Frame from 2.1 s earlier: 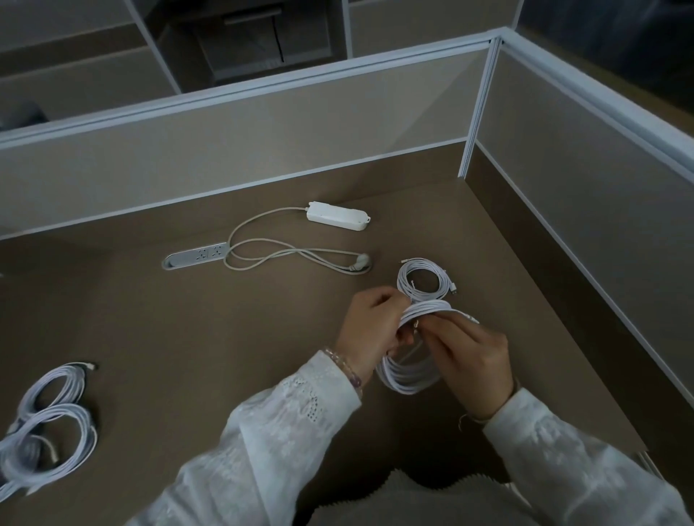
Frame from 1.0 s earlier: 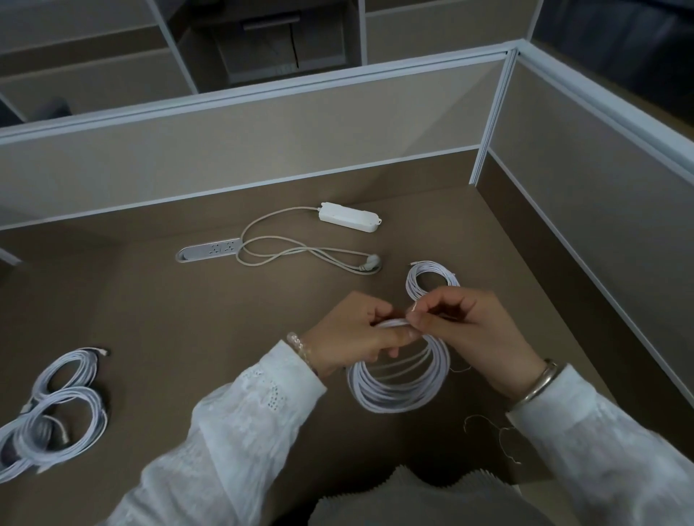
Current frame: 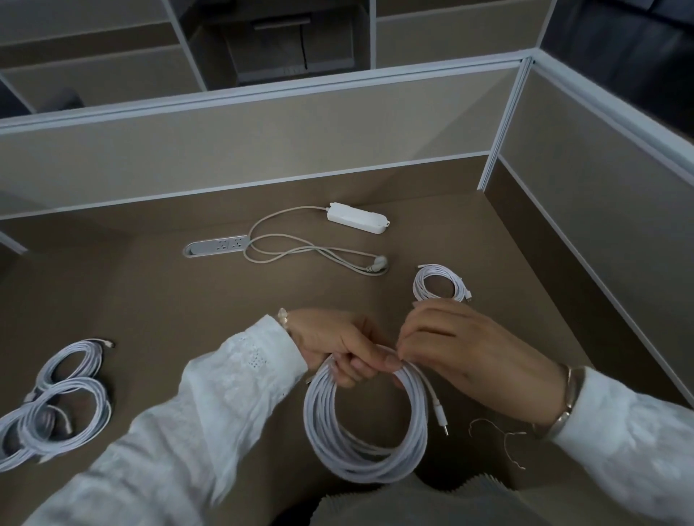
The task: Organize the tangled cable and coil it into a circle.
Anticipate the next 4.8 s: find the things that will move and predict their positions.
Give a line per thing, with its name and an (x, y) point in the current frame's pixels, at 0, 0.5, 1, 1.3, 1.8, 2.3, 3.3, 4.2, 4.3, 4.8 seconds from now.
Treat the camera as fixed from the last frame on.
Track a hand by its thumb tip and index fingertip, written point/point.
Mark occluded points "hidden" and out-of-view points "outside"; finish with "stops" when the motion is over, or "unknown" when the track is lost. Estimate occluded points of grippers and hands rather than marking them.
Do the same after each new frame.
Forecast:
white coiled cable: (365, 414) (379, 382) (363, 303) (400, 307) (398, 318) (372, 287) (411, 338) (429, 387) (432, 389) (421, 386)
thin white twist tie: (410, 337) (409, 346) (413, 319) (415, 304) (421, 316) hidden hidden hidden hidden hidden
left hand: (409, 379)/(397, 387) (414, 357)/(401, 364) (387, 347)/(394, 326) (417, 309)/(414, 281) (430, 319)/(431, 308) (411, 298)/(412, 285) (411, 349)/(411, 339) (424, 370)/(430, 372) (436, 370)/(437, 371) (434, 336)/(420, 365)
right hand: (415, 350)/(401, 356) (408, 328)/(410, 337) (412, 305)/(408, 308) (425, 300)/(416, 294) (427, 312)/(422, 315) (425, 285)/(422, 294) (426, 306)/(429, 329) (443, 369)/(437, 365) (445, 370)/(431, 359) (498, 374)/(497, 379)

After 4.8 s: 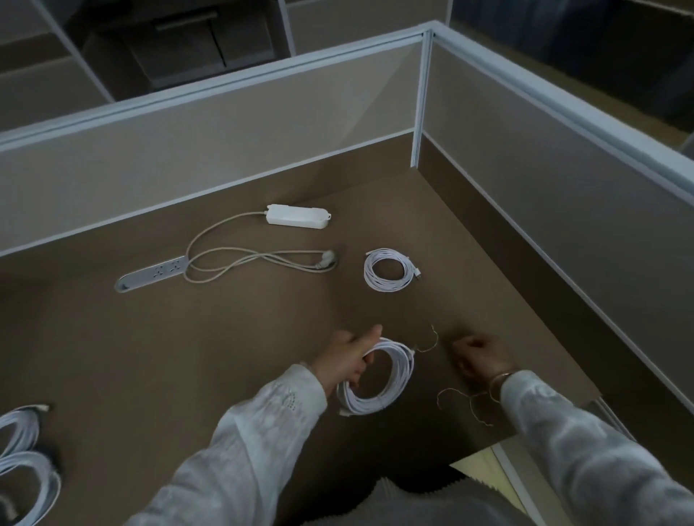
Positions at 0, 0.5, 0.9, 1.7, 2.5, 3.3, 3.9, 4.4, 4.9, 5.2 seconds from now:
white coiled cable: (376, 376) (358, 352) (353, 342) (361, 351) (368, 362) (341, 440) (308, 321) (348, 348) (362, 375) (369, 378)
thin white twist tie: (433, 344) (433, 344) (404, 322) hidden (369, 325) hidden hidden hidden hidden (371, 342)
left hand: (381, 325)/(372, 355) (344, 300)/(346, 337) (333, 296)/(340, 329) (351, 305)/(359, 335) (383, 342)/(369, 359) (359, 371)/(359, 398) (346, 350)/(342, 342) (371, 349)/(357, 340) (380, 369)/(360, 319) (384, 363)/(368, 325)
right hand: (451, 344)/(451, 349) (436, 328)/(438, 325) (407, 313)/(410, 312) (367, 333)/(364, 327) (369, 329)/(359, 315) (352, 347)/(353, 354) (360, 317)/(355, 323) (360, 338)/(352, 325) (364, 345)/(355, 340) (368, 345)/(360, 344)

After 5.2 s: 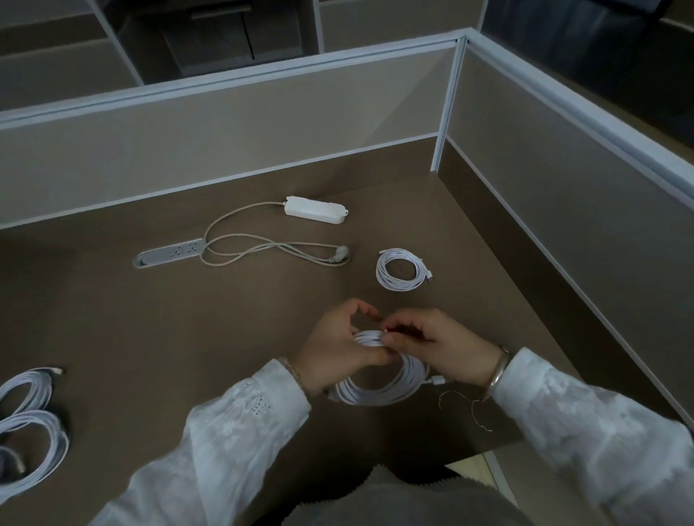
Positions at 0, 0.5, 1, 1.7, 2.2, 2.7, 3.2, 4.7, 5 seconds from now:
white coiled cable: (380, 369) (381, 397) (377, 401) (354, 390) (362, 377) (366, 353) (394, 257) (209, 398) (119, 449)
thin white twist tie: (470, 402) (463, 397) (466, 393) (441, 385) (493, 339) (504, 337) hidden hidden hidden
left hand: (395, 356)/(382, 317) (388, 370)/(385, 368) (379, 374)/(375, 375) (357, 363)/(354, 363) (362, 355)/(360, 358) (361, 335)/(358, 337) (379, 257)/(379, 262) (208, 413)/(204, 400) (130, 463)/(129, 452)
right hand: (381, 336)/(373, 335) (474, 418)/(482, 412) (484, 402)/(482, 393) (448, 389)/(448, 384) (500, 348)/(504, 351) (421, 316)/(428, 318) (410, 264)/(407, 252) (240, 399)/(238, 374) (148, 449)/(146, 428)

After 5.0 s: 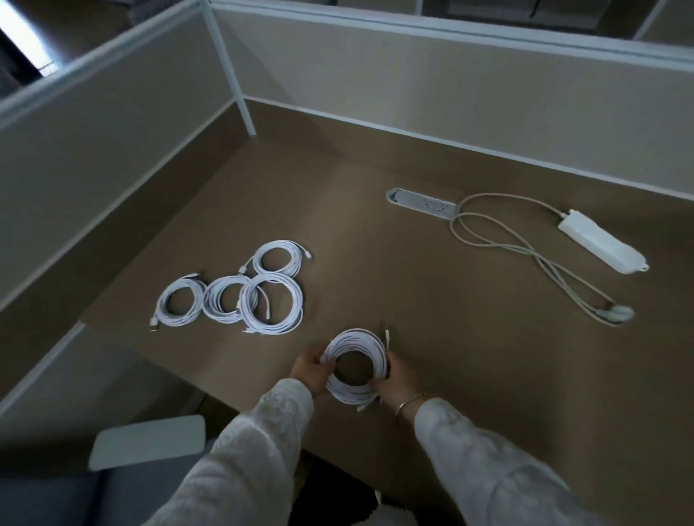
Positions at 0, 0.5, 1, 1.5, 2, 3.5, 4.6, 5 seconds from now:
white coiled cable: (355, 365) (295, 361) stops
white coiled cable: (271, 303) (271, 303) (275, 298) (301, 351) (296, 355) (296, 355) hidden hidden
white coiled cable: (230, 299) (230, 299) (230, 299) (230, 299) (230, 299) (292, 347) (280, 341) (280, 341)
white coiled cable: (180, 302) (180, 302) (180, 302) (180, 302) (180, 302) (180, 302) (203, 302) (268, 308)
left hand: (336, 370)/(334, 358) (255, 321)/(255, 328) (259, 309)/(253, 309) (280, 362)/(274, 380) (239, 317)/(236, 332) (283, 350)/(273, 371) (194, 316)/(186, 314) (245, 322)/(245, 328)
right hand: (369, 379)/(368, 358) (310, 319)/(323, 309) (290, 298)/(300, 295) (326, 358)/(331, 350) (299, 312)/(314, 299) (327, 348)/(335, 340) (212, 307)/(224, 303) (289, 309)/(289, 297)

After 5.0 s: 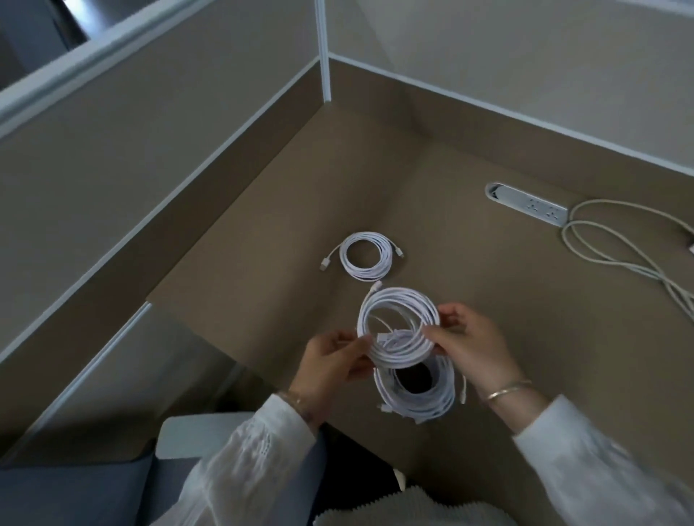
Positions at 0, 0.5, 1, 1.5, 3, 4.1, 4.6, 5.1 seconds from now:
white coiled cable: (398, 326) (411, 366) (418, 365) (418, 365) (422, 383) (338, 160) (332, 111) (332, 101)
small white coiled cable: (365, 256) (365, 256) (365, 256) (367, 256) (422, 367) (339, 149) (332, 99) (332, 90)
left hand: (368, 339)/(368, 346) (387, 365)/(373, 371) (397, 336)/(377, 349) (346, 252)/(326, 258) (395, 358)/(393, 359) (322, 145)/(331, 159) (315, 96)/(323, 109) (314, 85)/(320, 98)
right hand: (422, 330)/(425, 318) (433, 374)/(437, 361) (433, 353)/(450, 337) (387, 259)/(402, 260) (445, 374)/(435, 363) (349, 148)/(349, 161) (342, 98)/(345, 119) (337, 85)/(344, 112)

